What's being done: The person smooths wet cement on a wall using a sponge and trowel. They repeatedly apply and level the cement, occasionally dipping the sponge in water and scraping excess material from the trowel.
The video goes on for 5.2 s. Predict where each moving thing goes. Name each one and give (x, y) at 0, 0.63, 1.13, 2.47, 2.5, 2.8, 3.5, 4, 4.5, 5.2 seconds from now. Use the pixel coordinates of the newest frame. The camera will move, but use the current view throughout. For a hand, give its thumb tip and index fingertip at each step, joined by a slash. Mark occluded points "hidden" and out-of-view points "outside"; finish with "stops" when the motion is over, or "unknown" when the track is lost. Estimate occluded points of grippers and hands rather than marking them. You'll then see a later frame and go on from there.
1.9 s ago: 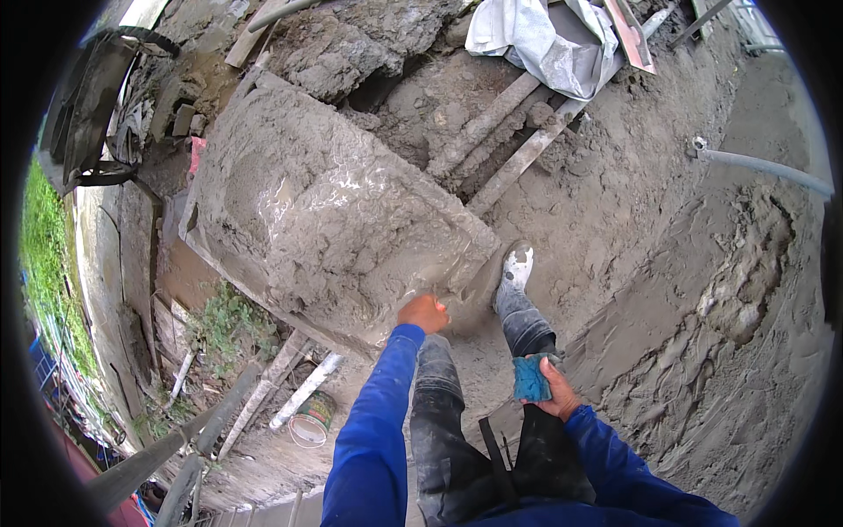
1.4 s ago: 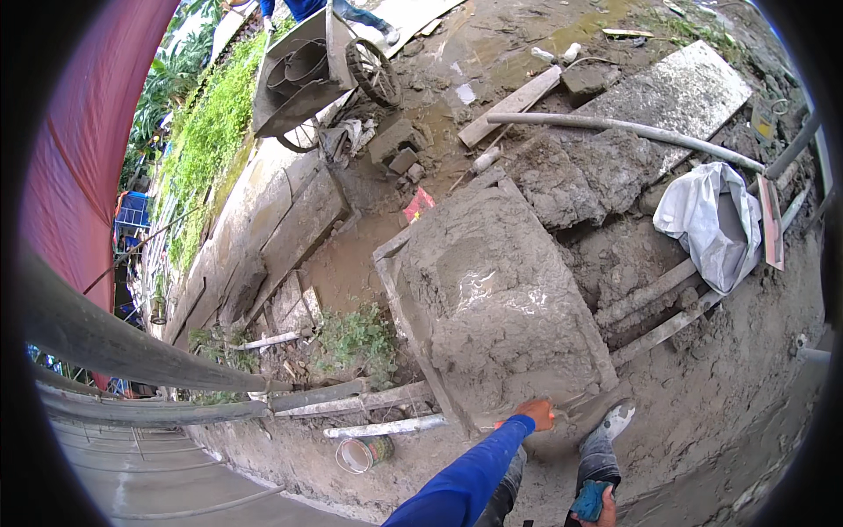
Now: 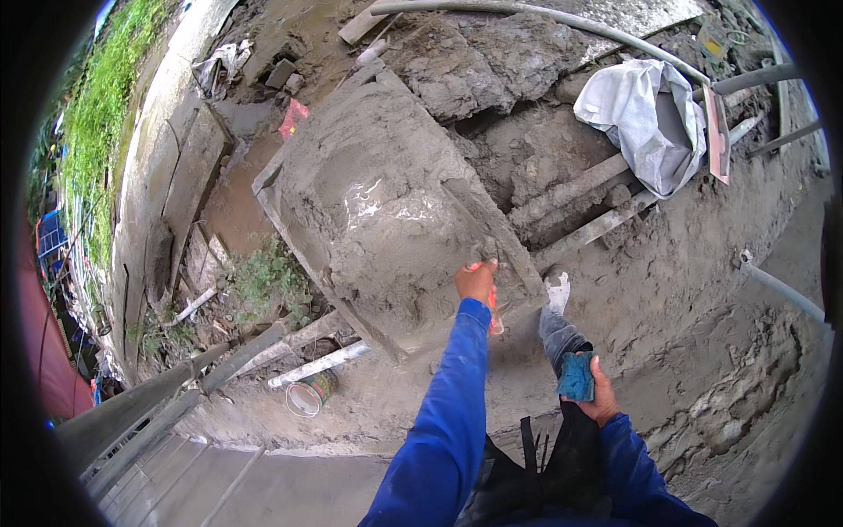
pointed trowel with orange handle: (490, 250) (492, 264) (405, 320) (465, 286) (468, 284) (467, 317) (423, 274) (441, 363) (422, 382) (375, 301)
blue sponge: (576, 377) (576, 379) (576, 375) (522, 255) (525, 252) (520, 231) (507, 219) (449, 173) (433, 160) (607, 342)
left hand: (491, 266)/(481, 272) (504, 273)/(492, 277) (425, 326)/(418, 332) (487, 308)/(475, 308) (484, 303)/(474, 305) (493, 317)/(486, 320) (439, 266)/(435, 276) (464, 370)/(459, 378) (439, 387)/(437, 388) (402, 325)/(396, 327)
right hand: (598, 356)/(576, 356) (588, 360)/(570, 362) (584, 359)/(566, 362) (474, 257)/(482, 249) (474, 251)/(482, 243) (475, 221)/(480, 225) (450, 209)/(456, 220) (362, 203)/(379, 208) (332, 199)/(349, 209) (577, 338)/(574, 343)

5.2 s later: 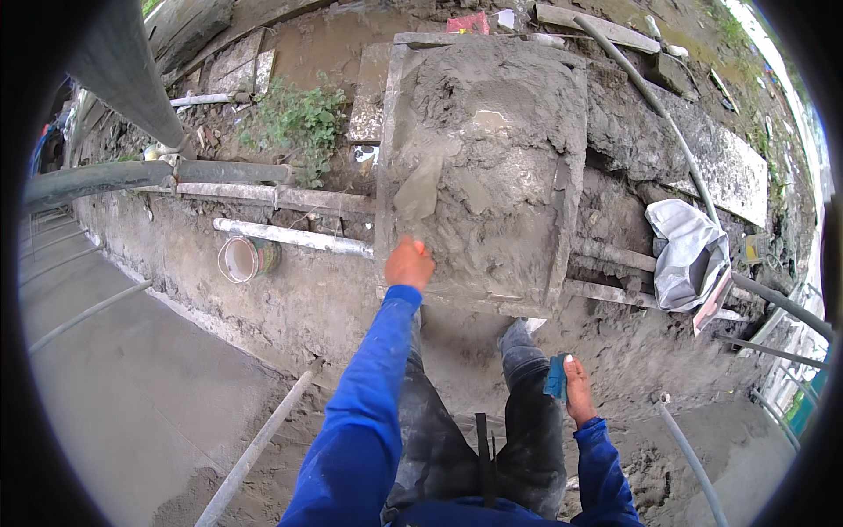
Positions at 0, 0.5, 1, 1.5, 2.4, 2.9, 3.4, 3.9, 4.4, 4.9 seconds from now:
pointed trowel with orange handle: (416, 215) (424, 261) (361, 293) (259, 389) (319, 371) (427, 525) (280, 355) (234, 381) (212, 326) (222, 325)
blue sponge: (556, 378) (573, 313) (480, 312) (265, 277) (245, 263) (245, 263) (245, 263) (245, 263) (245, 263) (229, 270)
left hand: (426, 253)/(416, 252) (425, 306)/(416, 289) (358, 336)/(352, 332) (272, 412)/(270, 413) (311, 380)/(305, 385) outside/(392, 521) (293, 377)/(287, 369) (243, 394)/(250, 404) (217, 339)/(224, 344) (221, 334)/(228, 336)
right hand: (569, 355)/(558, 359) (607, 306)/(588, 304) (439, 313)/(430, 314) (220, 305)/(249, 308) (504, 447)/(501, 445) (497, 462)/(494, 459) (460, 481)/(455, 484) (453, 383)/(461, 378) (242, 311)/(253, 300) (257, 265)/(258, 262)

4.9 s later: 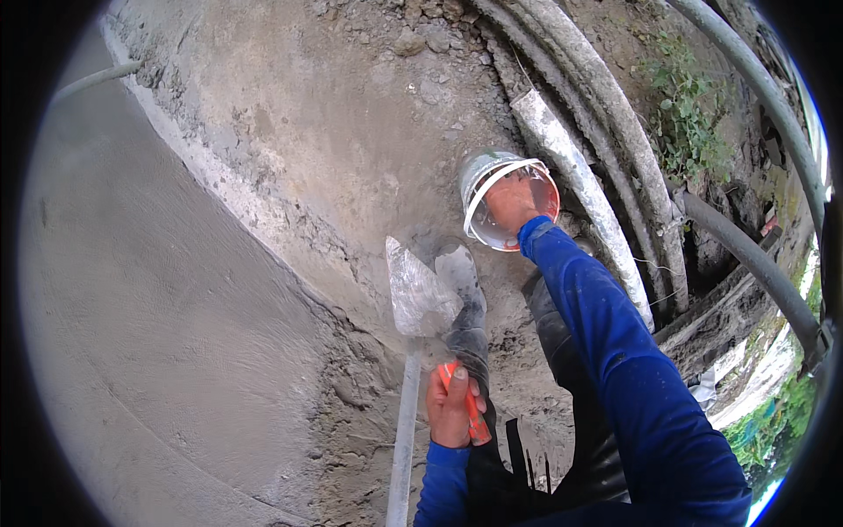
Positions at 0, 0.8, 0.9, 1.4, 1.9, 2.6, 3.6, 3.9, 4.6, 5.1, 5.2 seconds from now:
pointed trowel with orange handle: (428, 323) (540, 252) (532, 251) (517, 236) (522, 249) (514, 260) (478, 350) (486, 352) (645, 293) (722, 411) (692, 410)
blue sponge: (532, 238) (581, 330) (563, 337) (550, 344) (556, 291) (566, 302) (534, 235) hidden hidden hidden hidden
left hand: (457, 368)/(460, 366) (549, 286)/(552, 299) (550, 274)/(550, 283) (546, 315)/(525, 275) (531, 321)/(520, 304) (528, 294)/(526, 292) (486, 413)/(471, 396) (444, 398)/(425, 379) (583, 345)/(583, 321) (677, 429)/(693, 412) (654, 420)/(663, 411)
right hand: (496, 203)/(489, 189) (598, 354)/(594, 315) (580, 368)/(582, 335) (563, 350)/(557, 318) (546, 303)/(558, 268) (559, 311)/(577, 280) (540, 297)/(558, 265) (618, 403)/(616, 396) (478, 495)/(471, 489) (527, 499)/(522, 495) (536, 497)/(531, 492)

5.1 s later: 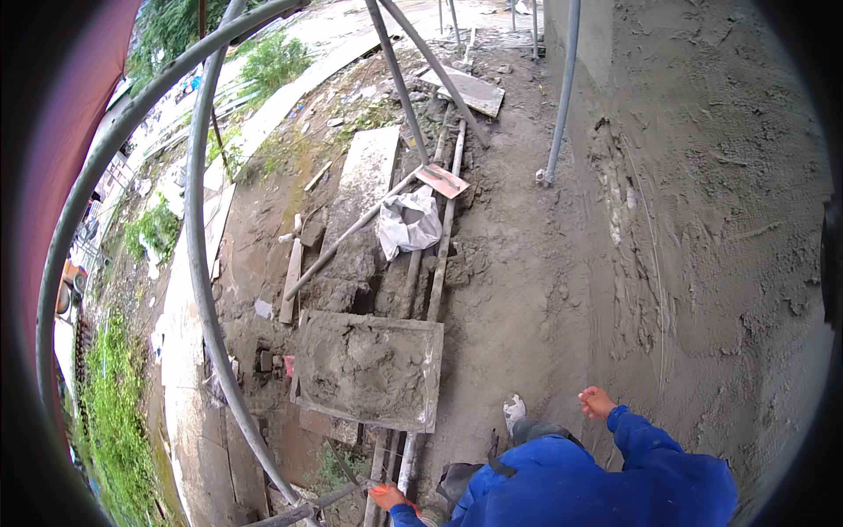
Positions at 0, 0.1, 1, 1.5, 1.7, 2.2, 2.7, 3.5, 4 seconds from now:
pointed trowel with orange handle: (365, 484) (385, 488) (406, 292) (426, 338) (427, 325) (459, 315) (413, 289) (409, 307) (405, 319)
orange rectangular plastering float: (441, 180) (441, 180) (441, 180) (441, 180) (441, 180) (440, 168) (517, 196) (570, 294) (589, 315)
left hand: (395, 484)/(384, 485) (411, 483)/(404, 485) (419, 316)/(412, 317) (442, 347)/(435, 354) (450, 330)/(444, 338) (481, 312)/(475, 321) (434, 297)/(424, 308) (416, 338)/(411, 345) (424, 332)/(418, 339)
right hand: (582, 398)/(585, 399) (579, 383)/(581, 384) (579, 356)/(580, 360) (508, 223)/(513, 228) (480, 200)/(485, 201) (449, 180)/(448, 177) (522, 207)/(527, 209) (574, 301)/(580, 302) (597, 323)/(603, 319)

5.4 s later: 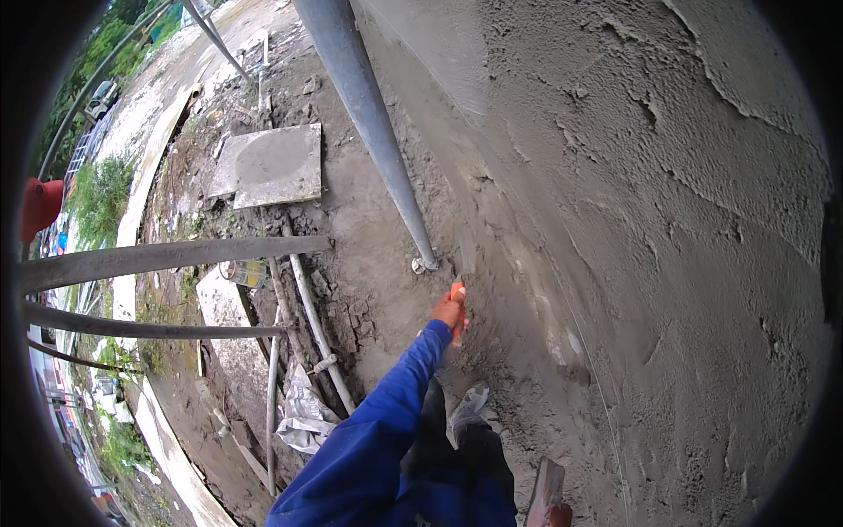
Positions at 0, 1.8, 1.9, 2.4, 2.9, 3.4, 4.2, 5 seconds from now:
pointed trowel with orange handle: (462, 274) (456, 236) (463, 232) (479, 282) (469, 265) (478, 284) (407, 339) (328, 351)
orange rectangular plastering float: (547, 494) (508, 481) (510, 481) (510, 483) (512, 472) (512, 467) (523, 459) (558, 436)
left hand: (462, 288)/(463, 297) (457, 244)/(458, 261) (460, 240)/(462, 257) (479, 284)/(478, 300) (460, 269)/(458, 286) (475, 286)/(475, 302) (414, 349)/(411, 363) (327, 383)/(321, 386)
right hand: (538, 524)/(545, 515) (507, 502)/(509, 507) (506, 502)/(509, 506) (517, 501)/(514, 503) (510, 489)/(513, 488) (516, 478)/(517, 481) (521, 493)/(528, 489) (547, 452)/(551, 448)

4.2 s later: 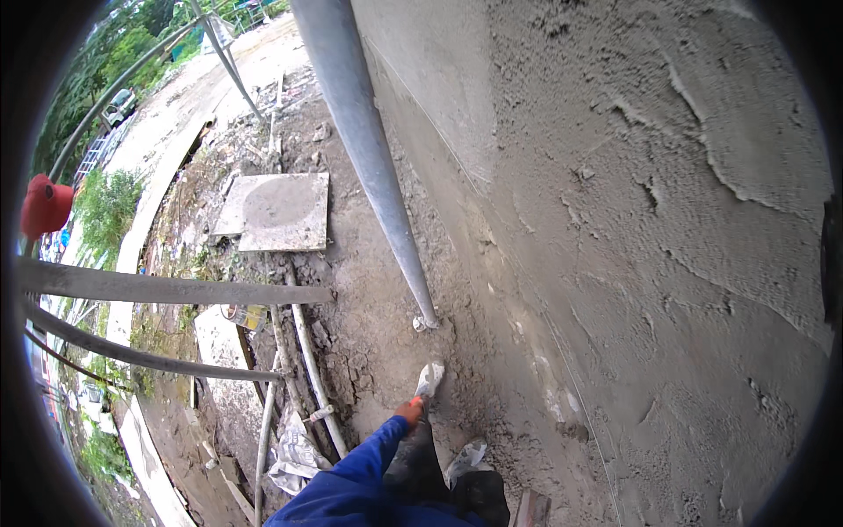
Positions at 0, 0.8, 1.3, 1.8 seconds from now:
pointed trowel with orange handle: (423, 393) (344, 399) (304, 345) (303, 482)
orange rectangular plastering float: (532, 510) (568, 488) (510, 486) (435, 382)
left hand: (430, 402)/(426, 416) (340, 429)/(334, 432) (311, 367)/(305, 368) (330, 501)/(330, 496)
right hand: outside (557, 504)/(561, 500) (522, 491)/(532, 485) (446, 380)/(452, 371)

